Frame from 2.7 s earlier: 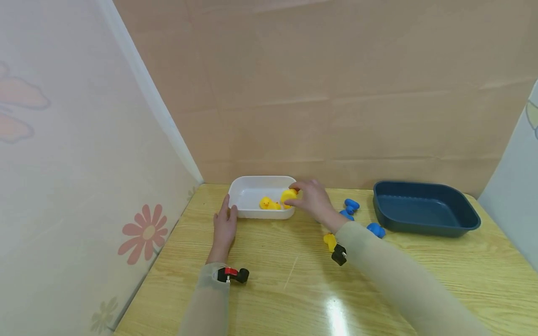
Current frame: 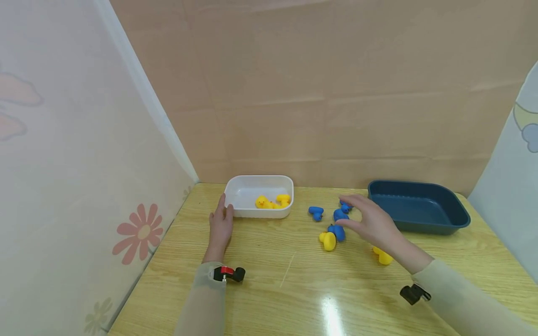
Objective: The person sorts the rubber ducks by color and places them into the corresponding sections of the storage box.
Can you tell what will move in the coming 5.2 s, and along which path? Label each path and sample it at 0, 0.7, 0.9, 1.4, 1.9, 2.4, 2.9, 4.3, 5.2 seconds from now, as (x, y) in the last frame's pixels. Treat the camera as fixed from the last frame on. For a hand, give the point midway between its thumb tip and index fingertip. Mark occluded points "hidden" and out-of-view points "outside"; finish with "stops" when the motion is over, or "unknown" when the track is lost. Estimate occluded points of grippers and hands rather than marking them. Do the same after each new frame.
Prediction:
right hand: (344, 212) (365, 223) (371, 227) (381, 236) (387, 247) (388, 253) (387, 255) (387, 256) (384, 250)

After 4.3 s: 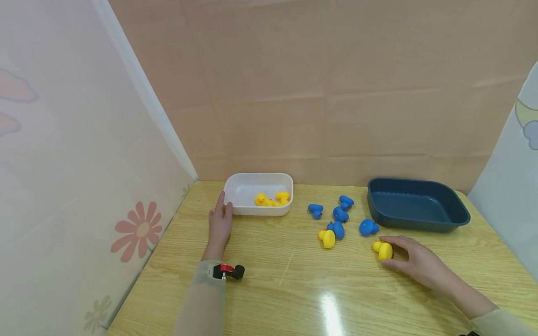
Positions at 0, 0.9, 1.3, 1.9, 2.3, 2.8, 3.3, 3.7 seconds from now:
yellow rubber duck: (383, 250) (380, 245) (373, 238) (349, 219) (334, 209) (317, 199) (302, 193) (295, 190)
right hand: (387, 254) (383, 248) (376, 241) (353, 222) (337, 211) (319, 201) (305, 194) (297, 191)

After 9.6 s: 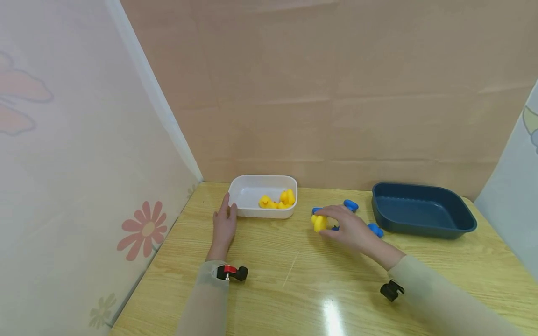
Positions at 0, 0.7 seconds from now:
yellow rubber duck: (319, 222) (301, 195)
right hand: (323, 225) (303, 196)

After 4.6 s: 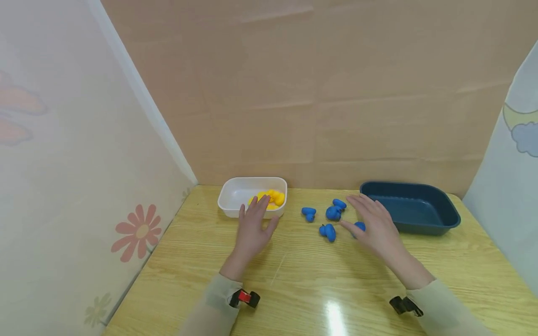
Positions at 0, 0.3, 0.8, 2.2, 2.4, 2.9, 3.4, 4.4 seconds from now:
dark blue plastic tray: (409, 208) (409, 208) (409, 208) (409, 208) (409, 208) (410, 208) (402, 205) (392, 202)
left hand: (278, 210) (289, 213) (311, 222) (334, 227) (334, 228) (335, 229) stops
right hand: (351, 213) (367, 214) (403, 211) (464, 210) (464, 211) (461, 211) (450, 208) (440, 207)

